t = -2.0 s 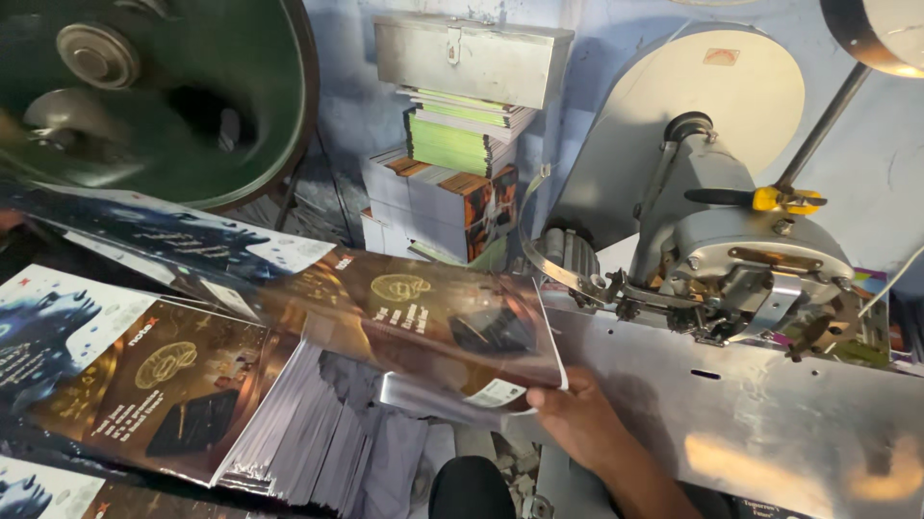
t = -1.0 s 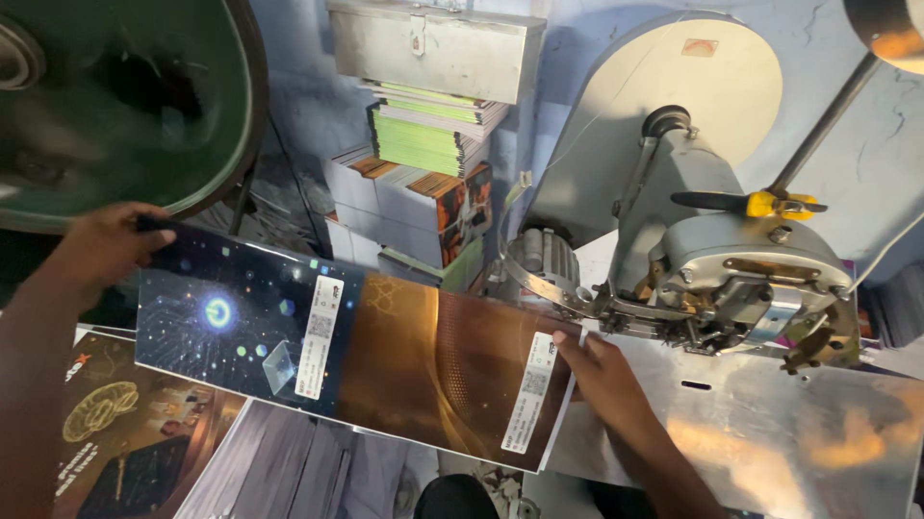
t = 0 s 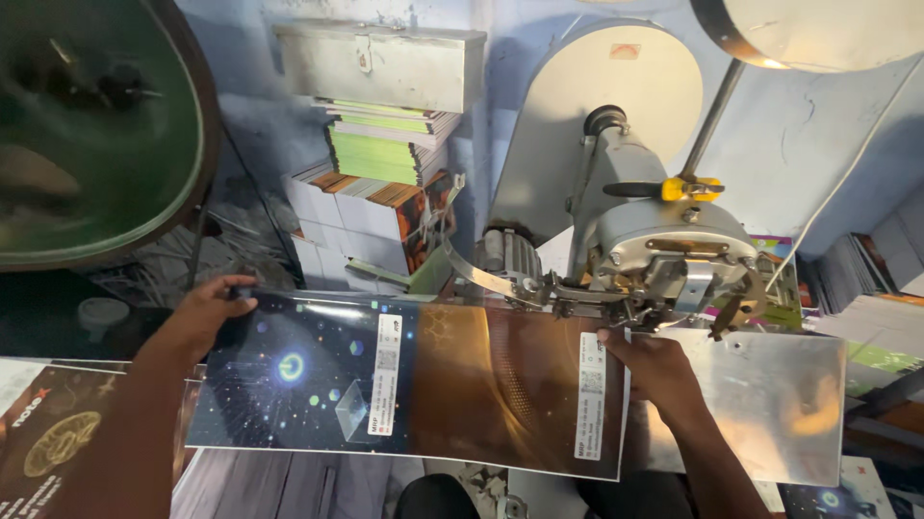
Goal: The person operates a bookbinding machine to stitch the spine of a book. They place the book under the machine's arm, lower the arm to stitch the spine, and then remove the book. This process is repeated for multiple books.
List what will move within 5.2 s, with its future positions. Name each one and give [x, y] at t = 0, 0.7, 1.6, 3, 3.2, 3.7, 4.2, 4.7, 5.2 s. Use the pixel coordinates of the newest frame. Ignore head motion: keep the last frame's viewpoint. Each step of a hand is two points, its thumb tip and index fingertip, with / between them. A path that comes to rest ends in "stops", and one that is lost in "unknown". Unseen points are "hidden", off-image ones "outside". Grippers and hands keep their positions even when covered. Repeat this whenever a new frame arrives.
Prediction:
long book with blue and brown cover: [413, 378] [454, 384] [469, 390] [517, 391] [517, 390] [520, 392] stops
left hand: [253, 304]/[256, 283] [291, 315]/[297, 293] [303, 320]/[312, 299] [347, 322]/[343, 294] [346, 322]/[340, 294] [349, 322]/[316, 297] [348, 325]/[316, 302] [348, 326]/[333, 303] [356, 327]/[340, 304]
right hand: [607, 336]/[607, 354] [646, 350]/[679, 368] [668, 371]/[675, 324] [716, 375]/[726, 327] [717, 375]/[727, 327] [716, 367]/[729, 327] [716, 366]/[730, 328] [708, 353]/[729, 323] [706, 355]/[716, 330]

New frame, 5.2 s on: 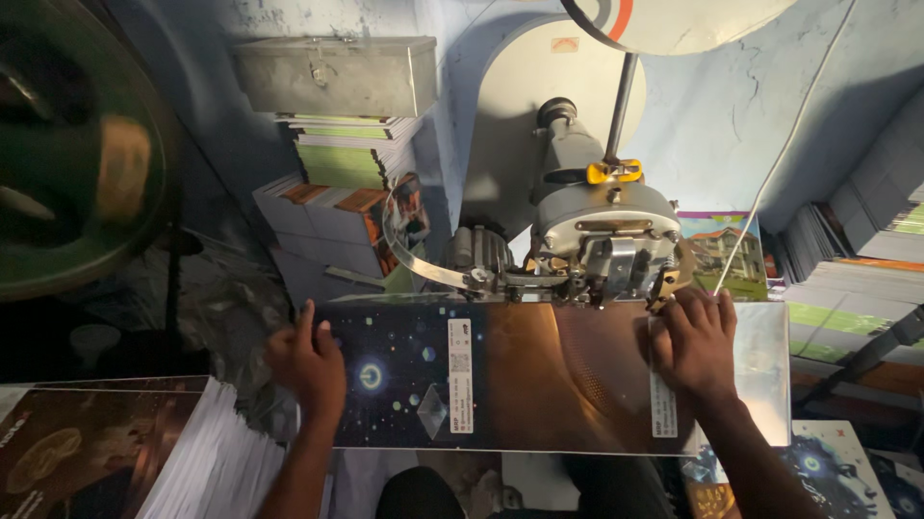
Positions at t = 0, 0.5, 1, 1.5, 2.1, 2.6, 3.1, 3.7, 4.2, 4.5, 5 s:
long book with blue and brown cover: [492, 373] [494, 374] [492, 377] [494, 380] [494, 380] [494, 381] [498, 381] [503, 383] stops
left hand: [327, 327]/[310, 306] [331, 330]/[315, 308] [326, 333]/[310, 310] [328, 333]/[312, 309] [328, 335]/[311, 311] [327, 335]/[311, 311] [331, 337]/[315, 311] [336, 338]/[318, 312] [340, 338]/[323, 314] stops
right hand: [658, 328]/[667, 303] [660, 327]/[686, 289] [658, 328]/[683, 295] [660, 330]/[685, 295] [662, 330]/[683, 297] [661, 330]/[685, 296] [667, 332]/[685, 303] [674, 332]/[692, 303] [680, 331]/[689, 297] stops

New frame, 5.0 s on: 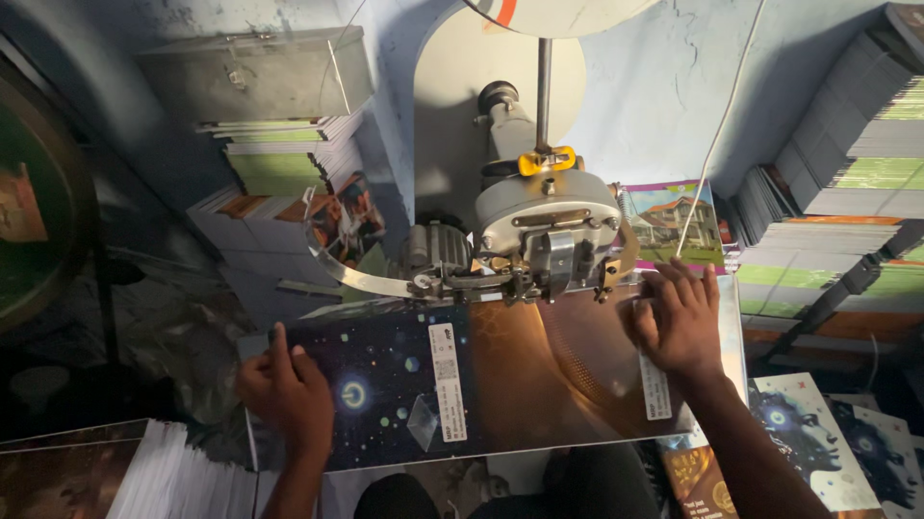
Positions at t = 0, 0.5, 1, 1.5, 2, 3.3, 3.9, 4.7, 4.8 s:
long book with blue and brown cover: [476, 378] [487, 377] [486, 375] [488, 373] [496, 384] stops
left hand: [299, 353]/[277, 329] [312, 352]/[289, 326] [313, 351]/[289, 327] [321, 352]/[287, 325] [490, 321]/[479, 282] [579, 264]/[506, 209] stops
right hand: [641, 306]/[651, 274] [654, 304]/[663, 274] [642, 263]/[640, 237] [593, 270]/[597, 253] [591, 284]/[595, 256] [596, 278]/[603, 257] [618, 253]/[620, 202] [610, 186]/[611, 203] [611, 180]/[609, 201]

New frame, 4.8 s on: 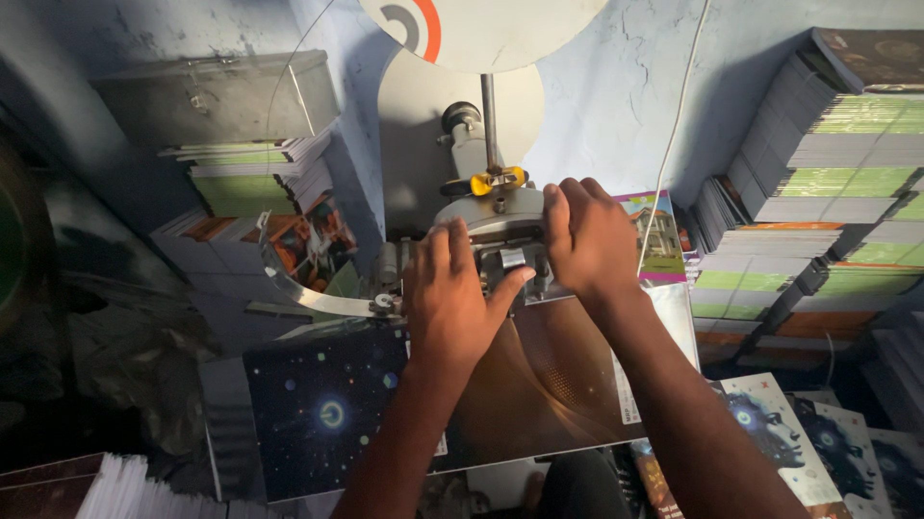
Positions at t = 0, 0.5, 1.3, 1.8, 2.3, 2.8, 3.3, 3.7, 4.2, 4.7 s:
left hand: [531, 275]/[455, 220] [530, 273]/[457, 221] [471, 232]/[464, 219] [463, 232]/[461, 216] [463, 235]/[460, 218] [464, 231]/[458, 214] [464, 242]/[462, 208] stops
right hand: [555, 190]/[557, 210] [546, 161]/[548, 193] [543, 128]/[543, 177] [543, 118]/[536, 168] [534, 121]/[536, 172] [540, 128]/[538, 167] [551, 143]/[542, 174] [554, 167]/[547, 184] [557, 190]/[540, 190] [557, 211]/[542, 195]

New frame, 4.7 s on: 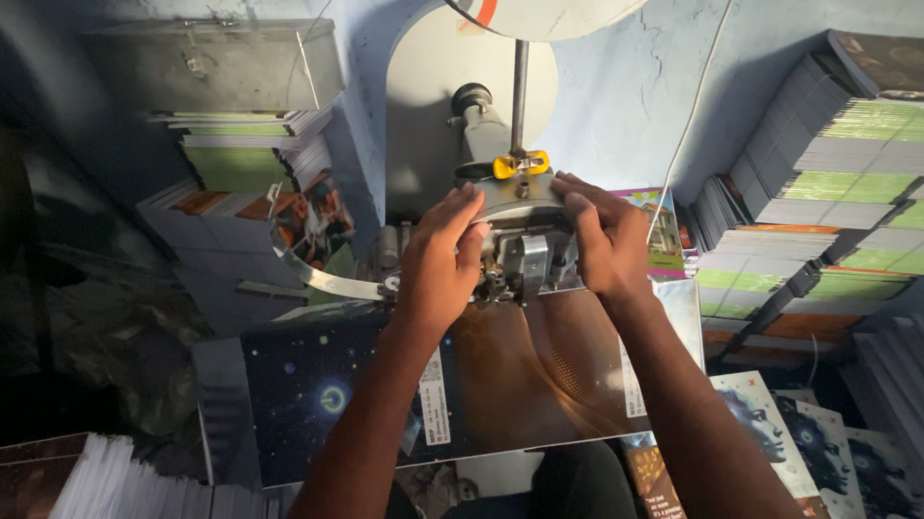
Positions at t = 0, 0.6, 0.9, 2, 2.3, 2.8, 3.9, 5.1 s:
left hand: [478, 226]/[477, 193] [478, 228]/[478, 194] [481, 228]/[477, 194] [484, 239]/[465, 191] [470, 261]/[445, 219] [417, 281]/[387, 251] [397, 288]/[388, 252] [350, 299]/[338, 287]
right hand: [575, 199]/[557, 183] [576, 221]/[563, 190] [577, 231]/[569, 193] [571, 247]/[584, 195] [573, 245]/[584, 195] [572, 247]/[585, 196] [570, 247]/[584, 196] [557, 235]/[585, 181]

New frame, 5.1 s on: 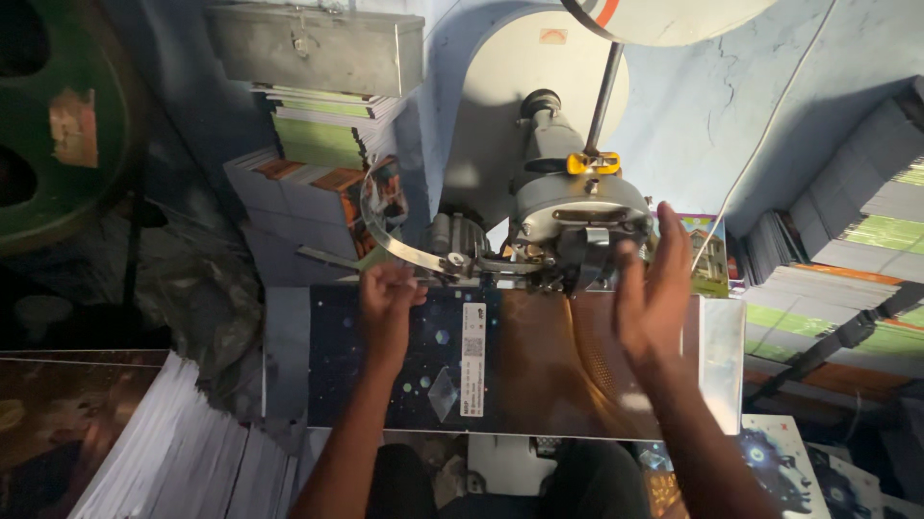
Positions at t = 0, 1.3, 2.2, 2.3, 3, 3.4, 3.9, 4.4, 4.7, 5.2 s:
left hand: [409, 281]/[399, 268] [446, 291]/[445, 280] [442, 284]/[442, 273] [442, 283]/[442, 273] [443, 285]/[441, 276] [443, 286]/[442, 276] [443, 288]/[445, 279] [442, 287]/[444, 277] [445, 292]/[442, 280] [432, 277]/[433, 260]
right hand: [630, 243]/[664, 196] [467, 268]/[462, 256] [461, 270]/[461, 264] [457, 274]/[458, 249] [465, 272]/[464, 252] [455, 270]/[463, 256] [449, 269]/[461, 256] [451, 276]/[461, 246] [456, 271]/[462, 242] [448, 268]/[461, 242]

